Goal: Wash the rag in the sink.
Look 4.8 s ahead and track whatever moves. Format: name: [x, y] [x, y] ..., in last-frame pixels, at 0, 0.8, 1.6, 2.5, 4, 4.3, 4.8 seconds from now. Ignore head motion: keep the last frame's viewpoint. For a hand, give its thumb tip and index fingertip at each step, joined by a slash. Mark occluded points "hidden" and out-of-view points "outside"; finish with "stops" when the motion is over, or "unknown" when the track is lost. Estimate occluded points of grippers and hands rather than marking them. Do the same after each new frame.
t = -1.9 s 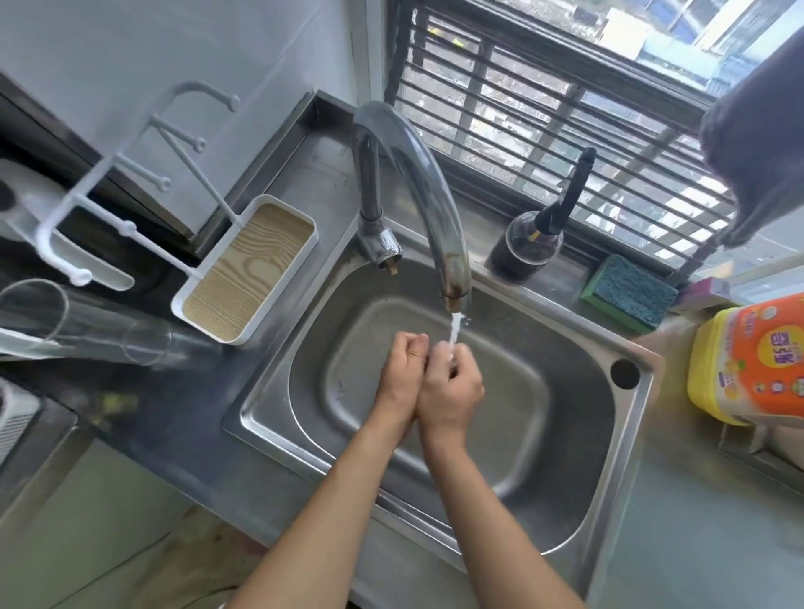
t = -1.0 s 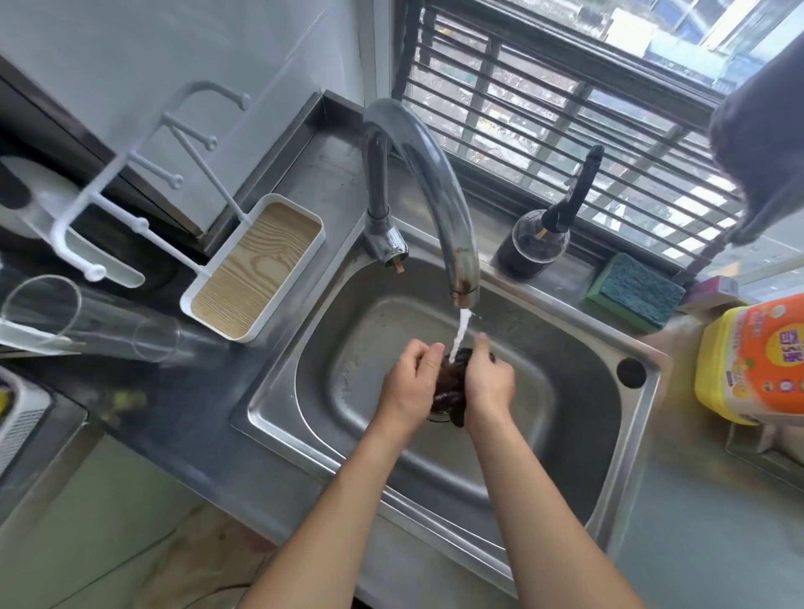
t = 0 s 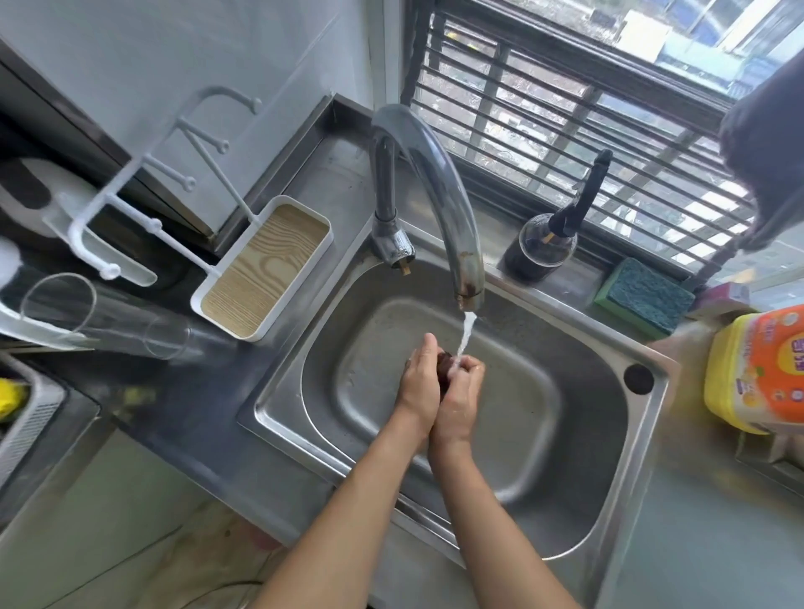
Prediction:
dark brown rag: [445, 370] [432, 396] [444, 392] [434, 364] [443, 379] [449, 368] [436, 372]
left hand: [427, 329]/[447, 366] [418, 331]/[421, 376] [446, 358]/[448, 381] [406, 327]/[423, 343] [416, 327]/[428, 348] [434, 359]/[452, 370] [427, 333]/[457, 360]
right hand: [454, 370]/[447, 368] [448, 363]/[442, 385] [468, 338]/[462, 369] [426, 366]/[437, 358] [466, 354]/[453, 351] [458, 343]/[445, 364] [444, 354]/[428, 359]

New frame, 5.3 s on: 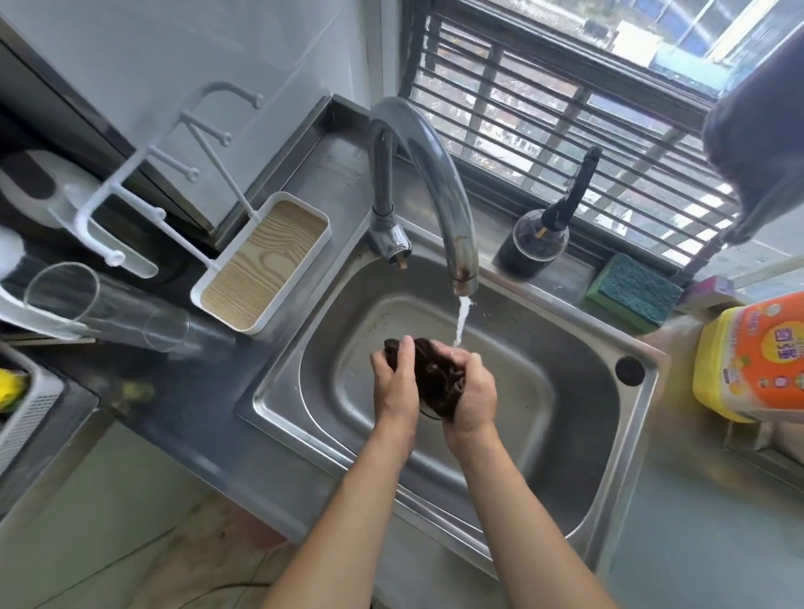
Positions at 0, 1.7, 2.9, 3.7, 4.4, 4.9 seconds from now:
dark brown rag: [433, 373] [444, 342] [433, 361] [446, 405] [432, 385] [442, 386]
left hand: [409, 335]/[410, 349] [399, 251]/[427, 266] [447, 419]/[434, 333] [435, 365]/[447, 355] [418, 395]/[414, 395] [466, 403]/[446, 410]
right hand: [453, 359]/[435, 353] [445, 343]/[453, 321] [446, 383]/[436, 348] [422, 392]/[411, 399] [434, 381]/[432, 369] [450, 367]/[462, 373]

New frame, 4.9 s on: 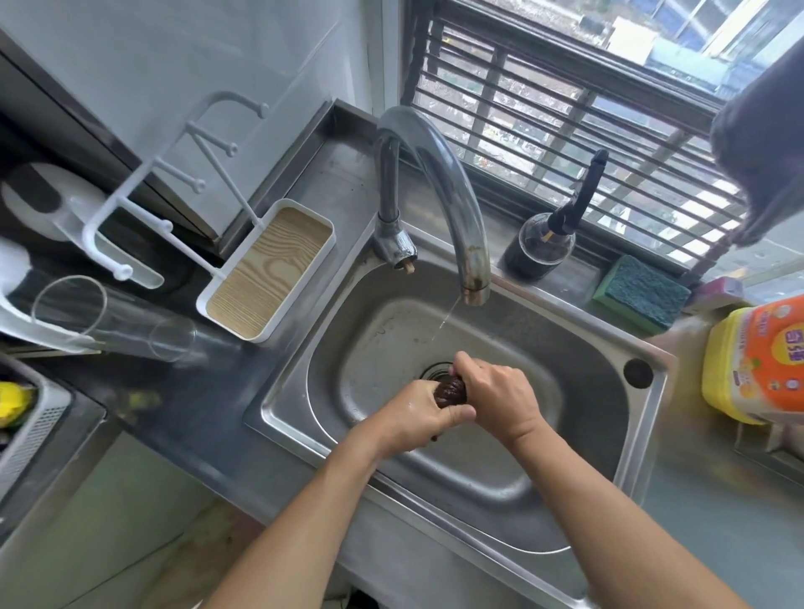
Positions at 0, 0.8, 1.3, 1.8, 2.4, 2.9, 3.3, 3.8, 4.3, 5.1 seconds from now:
dark brown rag: [450, 392] [442, 404] [448, 395] [442, 378] [435, 405] [444, 405] [447, 399] [449, 396] [453, 425] [454, 396]
left hand: [474, 409]/[454, 416] [435, 419]/[421, 402] [462, 400]/[442, 421] [433, 387]/[427, 375] [424, 408]/[420, 396] [437, 424]/[435, 418] [447, 439]/[439, 420] [440, 413]/[433, 392] [423, 403]/[440, 392] [466, 441]/[446, 425]
right hand: [457, 372]/[469, 378] [447, 428]/[452, 420] [466, 395]/[475, 390] [436, 408]/[449, 376] [443, 434]/[450, 424] [459, 408]/[468, 403] [456, 379]/[465, 385] [455, 396]/[468, 383] [450, 468]/[460, 468] [464, 386]/[476, 391]

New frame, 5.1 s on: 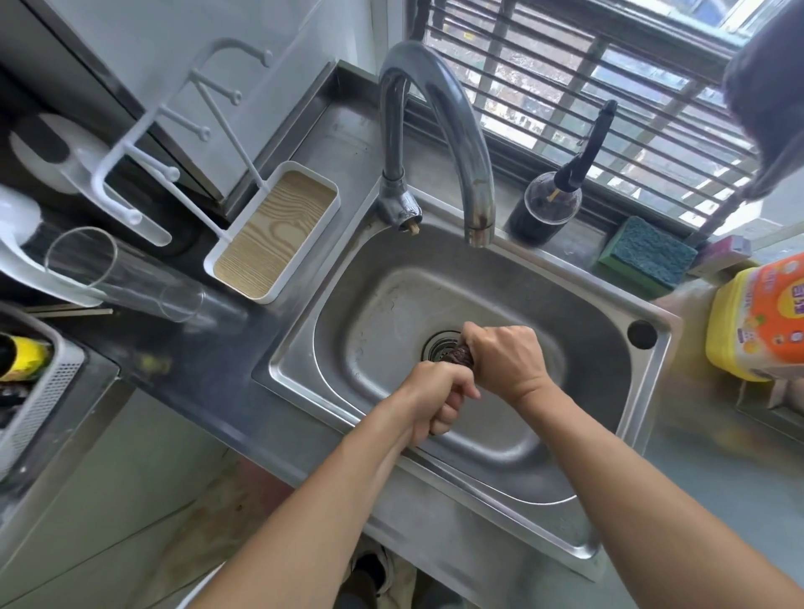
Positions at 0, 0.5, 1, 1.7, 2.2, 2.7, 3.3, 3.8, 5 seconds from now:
dark brown rag: [459, 355] [462, 360] [455, 356] [456, 326] [457, 318] [451, 316] [482, 323] [475, 345] [456, 309]
left hand: [470, 397]/[451, 381] [426, 360]/[402, 333] [397, 360]/[393, 322] [408, 296]/[414, 307] [348, 251]/[351, 265] [375, 288]/[371, 240] [432, 292]/[430, 295] [483, 316]/[486, 315] [438, 294]/[453, 288]
right hand: [468, 346]/[480, 352] [464, 393]/[481, 358] [478, 322]/[468, 339] [499, 298]/[495, 316] [555, 289]/[556, 307] [556, 322]/[545, 311] [526, 296]/[543, 301] [477, 305]/[483, 310] [485, 331]/[468, 312]

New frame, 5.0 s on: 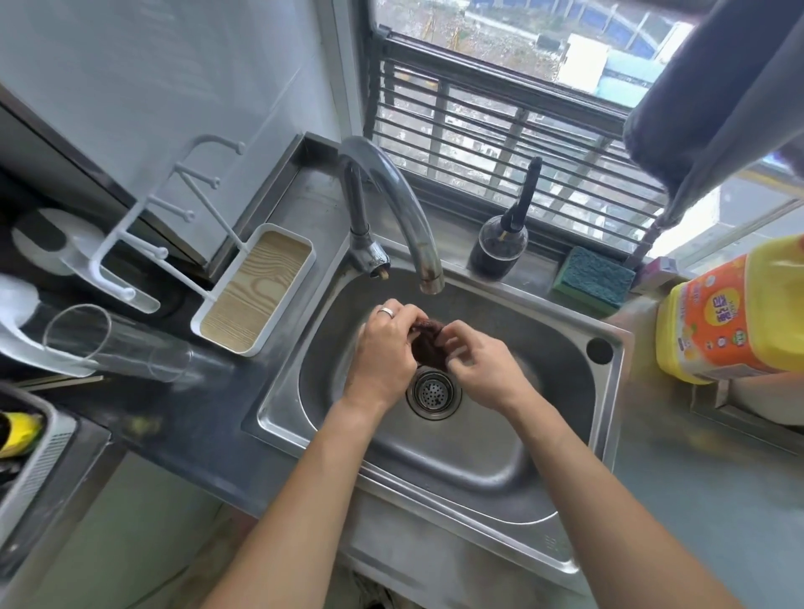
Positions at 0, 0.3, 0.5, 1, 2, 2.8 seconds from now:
dark brown rag: [427, 345] [429, 339] [433, 346] [433, 348] [431, 406] [697, 444]
left hand: [408, 333]/[422, 326] [410, 331]/[430, 309] [417, 330]/[430, 310] [396, 327]/[413, 315] [405, 417]/[416, 373] [671, 412]/[630, 382]
right hand: [456, 362]/[439, 346] [439, 367]/[430, 351] [454, 381]/[431, 363] [457, 353]/[473, 365] [452, 418]/[445, 391] [766, 464]/[787, 478]

